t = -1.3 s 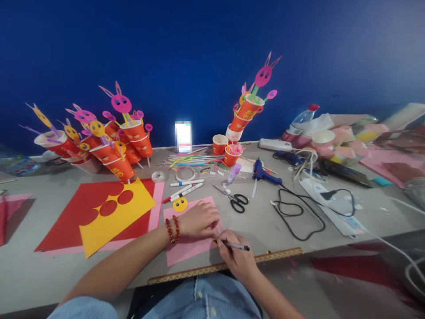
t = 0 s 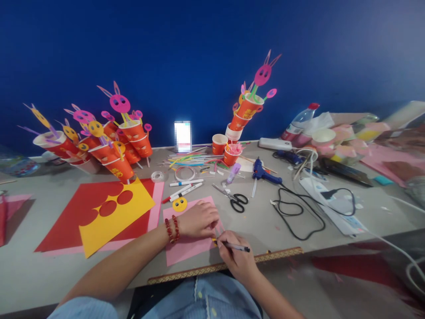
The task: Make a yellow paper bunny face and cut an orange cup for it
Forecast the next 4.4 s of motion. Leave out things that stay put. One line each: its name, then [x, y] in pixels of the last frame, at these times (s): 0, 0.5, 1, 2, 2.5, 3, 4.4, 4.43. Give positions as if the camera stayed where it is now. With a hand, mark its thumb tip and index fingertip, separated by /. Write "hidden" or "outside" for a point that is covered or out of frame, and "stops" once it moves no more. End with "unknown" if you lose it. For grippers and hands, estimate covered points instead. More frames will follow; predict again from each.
black and white pen: [234, 245] [235, 246] [241, 266] [232, 271] [237, 268] [233, 223] [227, 224] [227, 224]
left hand: [219, 237]/[212, 228] [219, 238]/[213, 228] [219, 238]/[212, 228] [210, 272]/[220, 257] [216, 279]/[221, 257] [213, 275]/[216, 264] [214, 269]/[215, 262] [214, 269]/[215, 262]
right hand: [223, 242]/[220, 248] [225, 244]/[223, 252] [228, 246]/[219, 242] [223, 254]/[214, 249] [226, 249]/[216, 241] [217, 228]/[214, 230] [217, 232]/[217, 236] [217, 232]/[217, 236]

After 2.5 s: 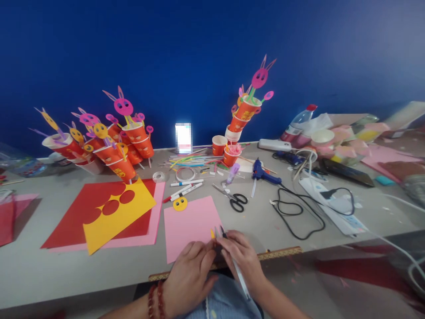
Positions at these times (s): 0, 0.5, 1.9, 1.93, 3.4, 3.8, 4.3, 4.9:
black and white pen: [236, 265] [232, 222] [226, 222] stops
left hand: [215, 276]/[220, 255] [213, 273]/[215, 262] [213, 267]/[215, 260] stops
right hand: [225, 246]/[215, 239] [217, 226]/[213, 228] [217, 231]/[217, 234] [217, 231]/[217, 234] [216, 227]/[216, 230] [216, 229]/[216, 232] [216, 228]/[216, 230] [216, 226]/[216, 229]

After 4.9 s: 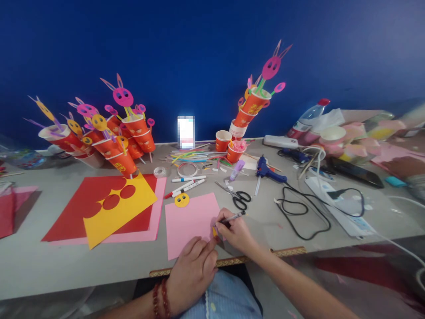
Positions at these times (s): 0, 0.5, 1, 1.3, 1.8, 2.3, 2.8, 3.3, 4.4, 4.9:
black and white pen: [230, 219] [231, 219] [235, 218] [234, 218] [236, 221] [238, 228] stops
left hand: [216, 265]/[216, 257] [216, 264]/[217, 257] [217, 265]/[217, 256] [218, 266]/[218, 252] [214, 268]/[216, 246] [208, 268]/[212, 241] [214, 267]/[217, 244] stops
right hand: [219, 224]/[219, 227] [218, 224]/[218, 226] [222, 222]/[222, 225] [220, 216]/[215, 216] [221, 218]/[216, 218] [222, 225]/[218, 226] [220, 224]/[215, 222] stops

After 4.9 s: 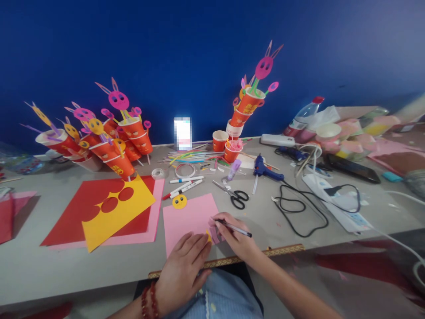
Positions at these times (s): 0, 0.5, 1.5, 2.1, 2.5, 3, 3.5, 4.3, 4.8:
black and white pen: [232, 227] [236, 228] [232, 232] [229, 233] [229, 232] [228, 232] [227, 235] [231, 250] [233, 258]
left hand: [209, 268]/[214, 245] [213, 269]/[215, 244] [213, 271]/[213, 246] [213, 273]/[213, 246] stops
right hand: [218, 224]/[213, 221] [220, 226]/[216, 227] [217, 230]/[214, 232] [216, 231]/[215, 235] [216, 231]/[214, 235] [215, 231]/[214, 235] [215, 232]/[214, 235] [218, 243]/[217, 249] [221, 252]/[219, 257]

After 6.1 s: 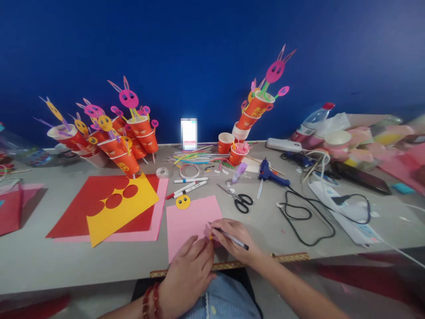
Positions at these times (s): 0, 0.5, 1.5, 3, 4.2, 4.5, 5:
black and white pen: [230, 237] [232, 225] [222, 224] [225, 220] [230, 220] [242, 257] [230, 274]
left hand: [220, 276]/[215, 251] [223, 280]/[217, 252] [218, 279]/[216, 254] [219, 284]/[214, 257] [219, 279]/[214, 257] [208, 265]/[215, 252] [199, 238]/[211, 239]
right hand: [215, 231]/[209, 230] [217, 227]/[214, 226] [214, 233]/[214, 237] [215, 226]/[214, 231] [218, 223]/[216, 228] [227, 238]/[219, 235] [222, 257]/[212, 254]

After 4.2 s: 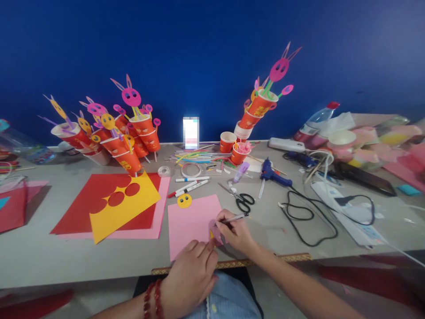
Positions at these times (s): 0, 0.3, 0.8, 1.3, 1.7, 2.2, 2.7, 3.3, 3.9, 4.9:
black and white pen: [232, 219] [244, 256] [231, 273] [238, 255] [233, 250] [230, 253] [230, 253] [234, 258] [245, 260] [243, 240]
left hand: [220, 278]/[215, 255] [209, 263]/[217, 251] [201, 237]/[213, 238] [198, 230]/[211, 231] [198, 230]/[211, 229] [198, 230]/[212, 230] [198, 230]/[212, 230] [199, 230]/[211, 229] [202, 231]/[212, 230] [217, 242]/[217, 237]
right hand: [219, 222]/[218, 227] [229, 237]/[221, 234] [223, 255]/[214, 253] [226, 249]/[221, 249] [221, 243]/[218, 248] [220, 244]/[215, 250] [220, 245]/[216, 251] [222, 249]/[218, 256] [233, 250]/[228, 257] [236, 232]/[228, 220]

